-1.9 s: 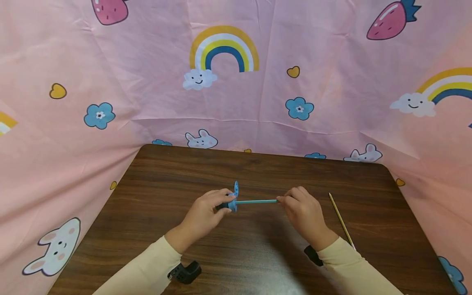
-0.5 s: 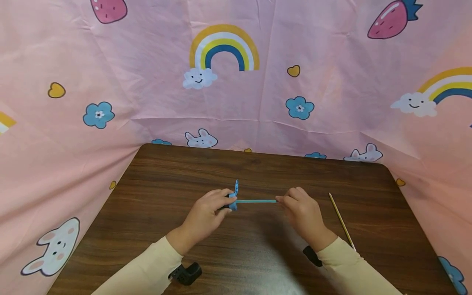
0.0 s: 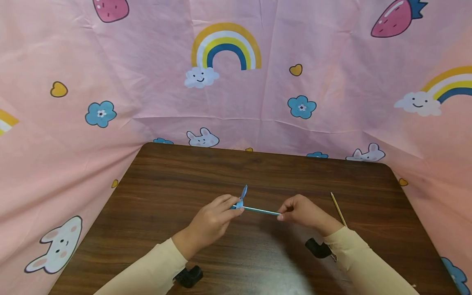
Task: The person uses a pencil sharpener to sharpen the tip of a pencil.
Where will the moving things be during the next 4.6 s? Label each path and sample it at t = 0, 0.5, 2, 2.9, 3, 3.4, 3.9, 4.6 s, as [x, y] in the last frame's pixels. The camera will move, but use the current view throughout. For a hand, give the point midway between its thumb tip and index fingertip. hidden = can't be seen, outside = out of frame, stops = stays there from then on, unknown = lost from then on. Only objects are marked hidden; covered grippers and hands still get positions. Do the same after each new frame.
teal pencil: [271, 212] [267, 198] [269, 199] [269, 202] [267, 199] [268, 202] [270, 214] [268, 200]
right hand: [270, 217] [271, 197] [274, 197] [268, 202] [270, 198] [272, 200] [271, 217] [272, 198]

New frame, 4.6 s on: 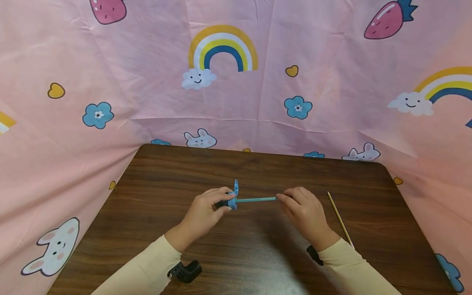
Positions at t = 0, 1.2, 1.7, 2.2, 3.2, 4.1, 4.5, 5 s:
right hand: [269, 198] [267, 197] [268, 206] [266, 205] [271, 207] [271, 194] [269, 205] [271, 210]

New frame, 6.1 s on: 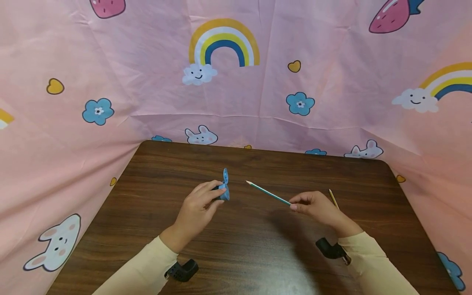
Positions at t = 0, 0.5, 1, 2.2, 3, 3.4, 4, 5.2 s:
teal pencil: [280, 198] [287, 193] [292, 196] [311, 206] [315, 208] stops
right hand: [281, 206] [286, 203] [289, 206] [305, 216] [312, 218] [313, 218] [312, 219] [316, 208]

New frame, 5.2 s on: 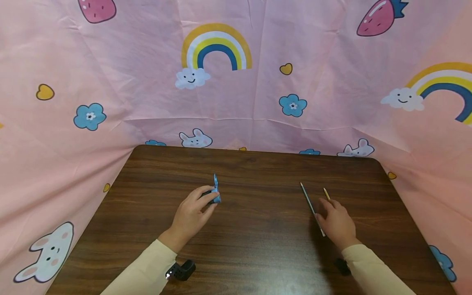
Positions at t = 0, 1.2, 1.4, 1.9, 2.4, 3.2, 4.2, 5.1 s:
yellow pencil: [327, 194] [327, 194] [327, 194] [327, 194] [334, 209] [335, 207] [332, 198] [312, 200]
right hand: [311, 207] [326, 208] [327, 209] [329, 210] [328, 215] [327, 212] [317, 195] [292, 198]

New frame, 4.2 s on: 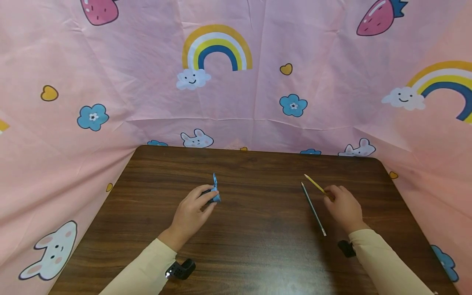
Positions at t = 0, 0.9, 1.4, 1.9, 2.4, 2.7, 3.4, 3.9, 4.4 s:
blue pencil sharpener with flip lid: [215, 194] [220, 197] [223, 197] [223, 197] [225, 197] [227, 199] [231, 204] [231, 206] [228, 202]
yellow pencil: [329, 196] [304, 198] [290, 198] [279, 197] [272, 195] [268, 198] [266, 203] [264, 206] [261, 198]
left hand: [210, 198] [215, 201] [217, 202] [219, 201] [220, 202] [223, 204] [228, 210] [227, 211] [224, 205]
right hand: [317, 194] [292, 198] [279, 198] [268, 198] [263, 196] [259, 198] [254, 203] [252, 207] [254, 199]

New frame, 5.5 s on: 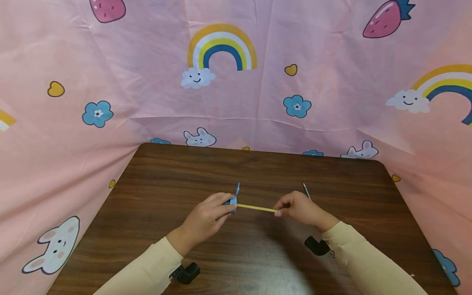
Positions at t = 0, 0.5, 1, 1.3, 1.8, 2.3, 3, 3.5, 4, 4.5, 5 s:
yellow pencil: [265, 209] [262, 199] [263, 202] [262, 209] [258, 198] [260, 205] [260, 201] [260, 203] [263, 213] [259, 201] [261, 205]
right hand: [266, 213] [269, 198] [269, 201] [266, 214] [267, 197] [266, 207] [265, 201] [265, 200] [266, 217] [262, 199] [265, 206]

